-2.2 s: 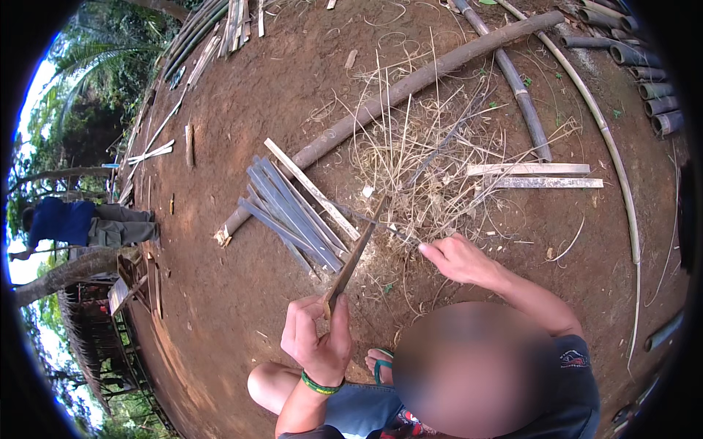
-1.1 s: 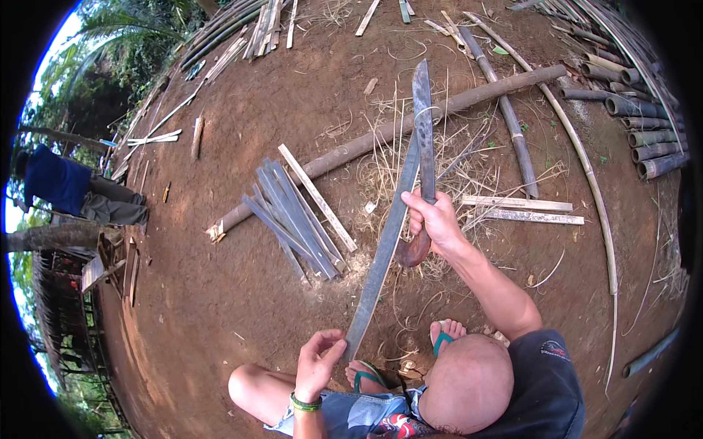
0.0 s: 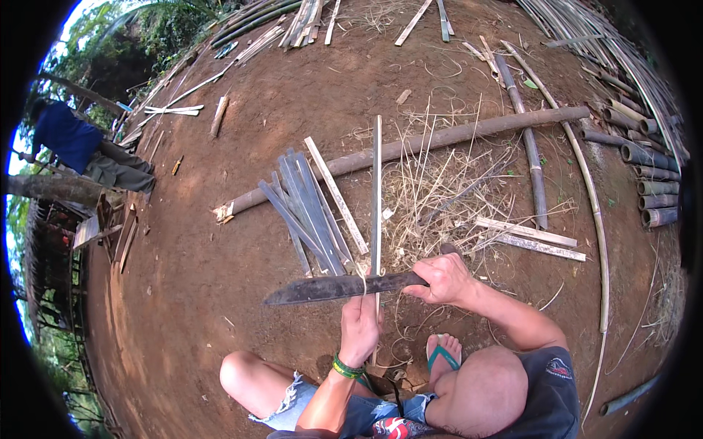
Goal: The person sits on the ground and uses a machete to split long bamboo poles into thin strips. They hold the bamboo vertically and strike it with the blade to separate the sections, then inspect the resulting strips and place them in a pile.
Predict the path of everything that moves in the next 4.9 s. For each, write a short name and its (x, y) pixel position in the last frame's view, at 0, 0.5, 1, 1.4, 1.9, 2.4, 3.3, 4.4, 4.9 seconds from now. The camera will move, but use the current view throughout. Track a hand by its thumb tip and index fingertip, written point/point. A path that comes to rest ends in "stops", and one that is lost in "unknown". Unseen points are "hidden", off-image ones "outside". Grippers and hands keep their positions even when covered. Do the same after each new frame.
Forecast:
machete with wooden handle: (362, 285) (474, 140) (365, 293) (400, 202) (371, 280) (422, 190) (439, 161) (413, 198) (390, 223)
flat bamboo strip with dark outer skin: (377, 236) (379, 277) (377, 254) (374, 279) (384, 266) (393, 289) (392, 276) (375, 268) (384, 270)
left hand: (369, 290)/(372, 272) (361, 339)/(372, 315) (369, 302)/(382, 287) (360, 329)/(369, 307) (358, 308)/(383, 307) (371, 338)/(387, 320) (369, 348)/(389, 334) (371, 319)/(388, 306) (378, 323)/(394, 312)
right hand: (401, 293)/(427, 279) (485, 154)/(495, 178) (407, 302)/(431, 292) (435, 212)/(459, 215) (416, 294)/(436, 288) (443, 200)/(463, 215) (461, 178)/(477, 199) (448, 221)/(462, 234) (433, 238)/(455, 239)

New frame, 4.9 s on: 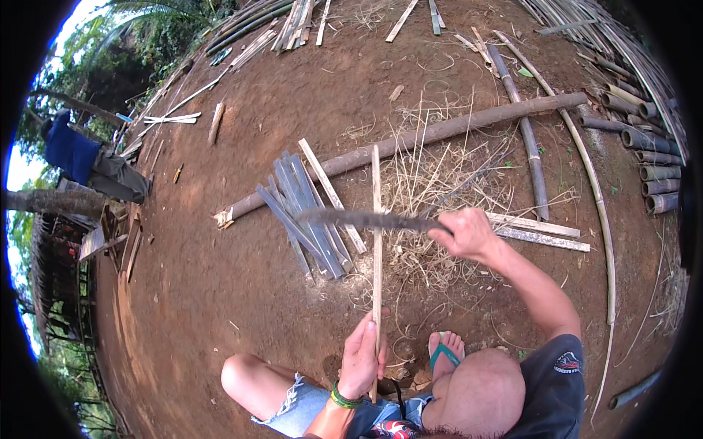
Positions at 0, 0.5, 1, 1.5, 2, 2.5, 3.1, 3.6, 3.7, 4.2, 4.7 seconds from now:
machete with wooden handle: (384, 221) (361, 318) (411, 170) (372, 310) (432, 158) (407, 222) (362, 282) (450, 126) (439, 147) (374, 259) (377, 251)
flat bamboo strip with dark outer skin: (378, 269) (373, 262) (390, 276) (374, 262) (352, 259) (355, 242) (378, 248) (397, 270) (379, 265) (393, 265) (379, 266)
left hand: (373, 323)/(390, 311) (372, 305)/(386, 291) (380, 330)/(400, 315) (370, 318)/(383, 302) (340, 320)/(375, 302) (356, 283)/(370, 266) (372, 295)/(371, 271) (376, 347)/(383, 318) (365, 321)/(381, 301) (378, 312)/(391, 290) (357, 312)/(386, 290)
right hand: (428, 234)/(452, 235) (412, 318)/(435, 306) (445, 197)/(459, 215) (414, 306)/(438, 286) (449, 204)/(462, 222) (424, 279)/(427, 279) (408, 290)/(427, 280) (465, 159)/(471, 182) (457, 188)/(461, 208) (420, 274)/(442, 268) (422, 268)/(439, 269)

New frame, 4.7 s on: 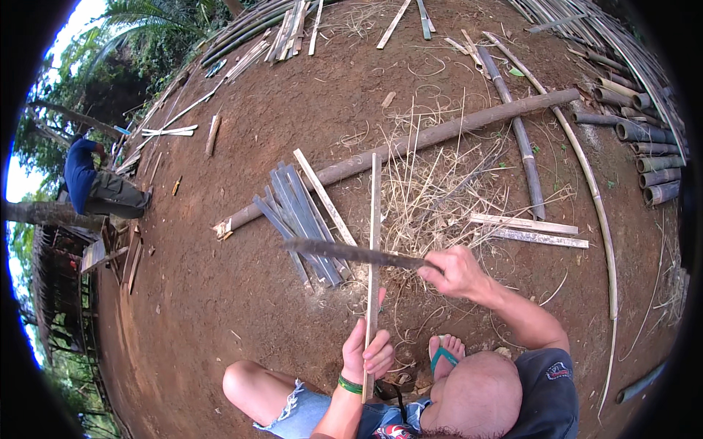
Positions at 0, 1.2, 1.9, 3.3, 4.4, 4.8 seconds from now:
machete with wooden handle: (371, 257) (364, 261) (384, 191) (393, 212) (485, 152) (468, 121)
flat bamboo strip with dark outer skin: (373, 272) (368, 266) (366, 288) (307, 255) (443, 268) (417, 258)
left hand: (354, 318)/(382, 295) (350, 313)/(371, 337) (347, 341)/(370, 337) (334, 273)/(327, 269) (377, 325)/(418, 322) (398, 310)/(416, 316)
right hand: (417, 273)/(434, 273) (413, 277)/(434, 277) (420, 197)/(442, 200) (412, 272)/(419, 281) (463, 167)/(460, 172) (448, 158)/(444, 167)

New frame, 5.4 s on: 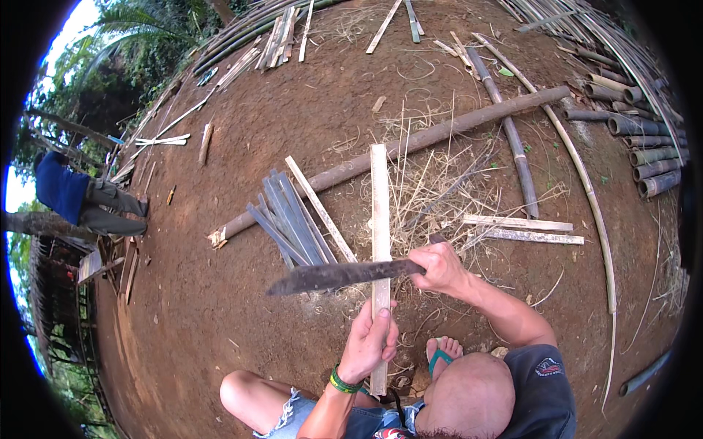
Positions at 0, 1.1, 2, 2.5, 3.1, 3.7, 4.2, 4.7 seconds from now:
machete with wooden handle: (360, 272) (371, 218) (428, 140) (353, 329) (390, 184) (360, 261) (395, 183) (356, 264)
flat bamboo strip with dark outer skin: (381, 263) (377, 287) (413, 288) (365, 274) (355, 284) (370, 285) (358, 286) (367, 287)
left hand: (384, 309)/(394, 305) (383, 340)/(382, 316) (376, 364)/(390, 371) (370, 322)/(382, 333) (361, 321)/(376, 323) (366, 326)/(379, 347) (350, 326)/(382, 312) (373, 333)/(386, 322)
right hand: (415, 266)/(420, 266) (423, 229)/(427, 234) (447, 172)/(449, 180) (405, 295)/(411, 298) (420, 215)/(425, 228) (399, 264)/(423, 259) (428, 211)/(443, 231) (400, 262)/(429, 256)

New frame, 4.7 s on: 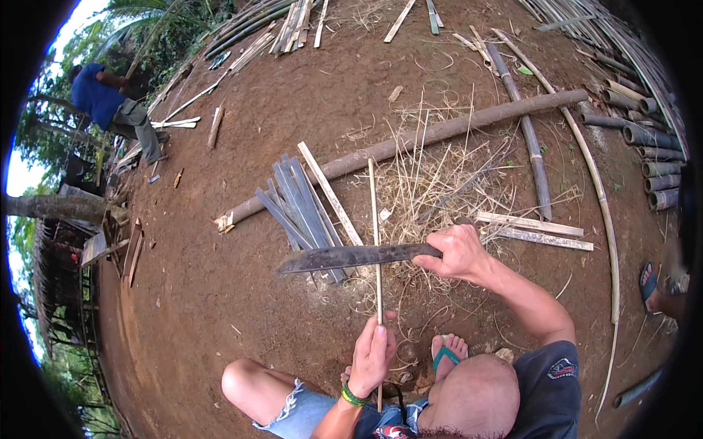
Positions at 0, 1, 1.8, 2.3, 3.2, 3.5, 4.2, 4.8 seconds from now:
machete with wooden handle: (369, 256) (365, 305) (356, 318) (375, 218) (363, 275) (401, 169) (366, 283) (397, 201)
flat bamboo strip with dark outer skin: (379, 280) (374, 272) (367, 270) (383, 294) (381, 296) (384, 304) (375, 299) (375, 299)
left hand: (384, 328)/(396, 317) (375, 314)/(366, 288) (362, 302)/(358, 279) (379, 347)/(374, 317) (371, 327)/(390, 307) (363, 349)/(386, 327) (364, 326)/(390, 330) (360, 323)/(383, 343)
right hand: (415, 256)/(444, 251) (403, 303)/(426, 292) (400, 320)/(424, 310) (421, 225)/(441, 234) (403, 285)/(429, 274) (432, 192)/(451, 209) (402, 292)/(429, 280) (434, 224)/(451, 243)

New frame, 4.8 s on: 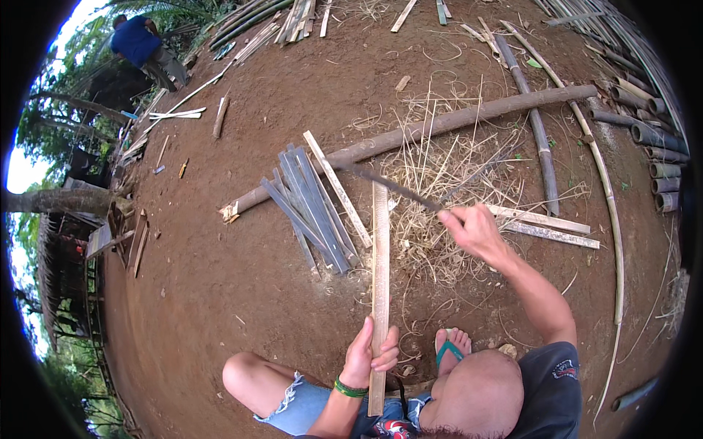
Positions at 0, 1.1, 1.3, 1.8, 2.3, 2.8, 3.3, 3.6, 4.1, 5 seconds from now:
machete with wooden handle: (404, 191) (405, 257) (384, 307) (388, 288) (464, 152) (454, 145) (407, 244) (366, 317) (444, 139) (427, 189)
flat bamboo strip with dark outer skin: (380, 292) (396, 273) (398, 272) (396, 282) (397, 288) (405, 287) (386, 280) (386, 274) (418, 297) (416, 295)
left hand: (364, 316)/(387, 337) (399, 305)/(402, 297) (395, 302)/(403, 297) (389, 318)/(401, 315) (392, 339)/(397, 332) (394, 325)/(402, 321) (377, 299)/(390, 291) (377, 299)/(391, 292) (392, 346)/(406, 330) (410, 350)/(406, 321)
right hand: (441, 216)/(458, 235) (443, 276)/(456, 280) (425, 313)/(445, 307) (429, 288)/(453, 278) (466, 193)/(466, 215) (444, 209)/(443, 217) (434, 276)/(431, 278) (410, 321)/(423, 312) (465, 174)/(460, 197) (461, 211)/(479, 227)

